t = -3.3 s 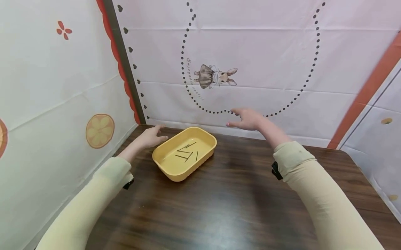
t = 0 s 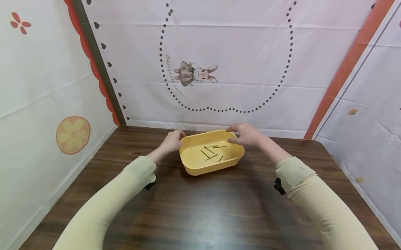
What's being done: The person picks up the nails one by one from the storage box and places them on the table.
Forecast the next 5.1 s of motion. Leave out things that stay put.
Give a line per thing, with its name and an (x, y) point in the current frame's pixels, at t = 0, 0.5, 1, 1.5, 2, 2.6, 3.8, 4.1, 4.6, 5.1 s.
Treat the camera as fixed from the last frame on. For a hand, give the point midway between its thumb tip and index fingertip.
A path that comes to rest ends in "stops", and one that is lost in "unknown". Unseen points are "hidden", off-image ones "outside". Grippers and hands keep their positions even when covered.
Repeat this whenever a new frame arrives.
yellow plastic storage box: (212, 152) (214, 151) (218, 151) stops
thin metal nail: (212, 158) (212, 158) (212, 158) (212, 158) (212, 158) (212, 158) (212, 158) (218, 152) (218, 151) (221, 152)
left hand: (179, 139) (183, 137) (190, 133) (192, 132) (187, 140) (188, 145) stops
right hand: (224, 136) (223, 137) (225, 139) (226, 140) (224, 144) (219, 152) (220, 155) stops

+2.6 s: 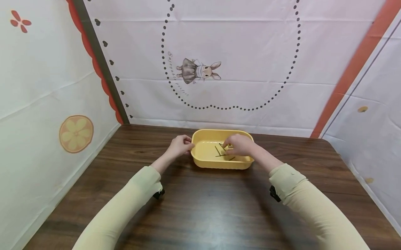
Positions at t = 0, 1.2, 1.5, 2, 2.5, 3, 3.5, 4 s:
thin metal nail: (222, 156) (222, 156) (221, 155) (221, 154) (224, 155) (228, 151) (237, 149) (243, 145)
right hand: (222, 151) (223, 154) (223, 154) (223, 154) (225, 155) (235, 149) (242, 147) (250, 144)

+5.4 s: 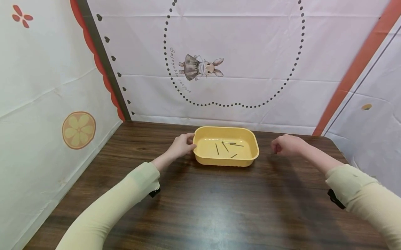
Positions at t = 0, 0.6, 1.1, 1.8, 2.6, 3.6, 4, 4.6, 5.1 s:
thin metal nail: (275, 153) (276, 158) (277, 161) stops
right hand: (276, 153) (279, 160) (280, 162) (279, 163) (280, 163) (282, 133) (276, 125) (259, 121) (243, 126)

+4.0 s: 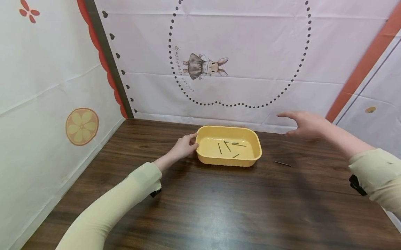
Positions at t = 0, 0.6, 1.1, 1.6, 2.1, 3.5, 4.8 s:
thin metal nail: (220, 149) (220, 149) (220, 149) (220, 149) (220, 149) (219, 149) (235, 133)
right hand: (280, 126) (263, 121) (247, 127) (234, 136) (224, 142) (220, 152) (232, 133)

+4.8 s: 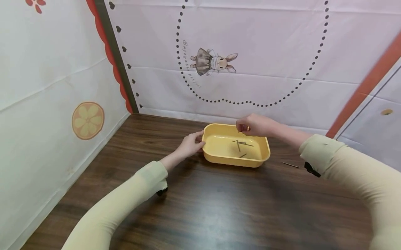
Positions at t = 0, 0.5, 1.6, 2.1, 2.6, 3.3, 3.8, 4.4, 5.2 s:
thin metal nail: (242, 132) (252, 121) (278, 118) (292, 122) (298, 139) (304, 153) (301, 155) (301, 155) (305, 158)
right hand: (240, 133) (249, 123) (274, 119) (288, 122) (294, 139) (300, 151) (299, 154) (299, 155) (305, 142)

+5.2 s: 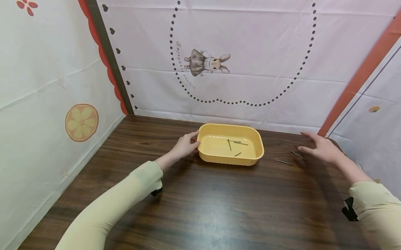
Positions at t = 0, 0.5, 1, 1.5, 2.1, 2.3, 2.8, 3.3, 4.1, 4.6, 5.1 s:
right hand: (297, 140) (296, 119) (289, 105) (279, 108) (254, 111) (248, 116) (236, 128) (231, 141) (234, 141) (231, 140) (235, 140)

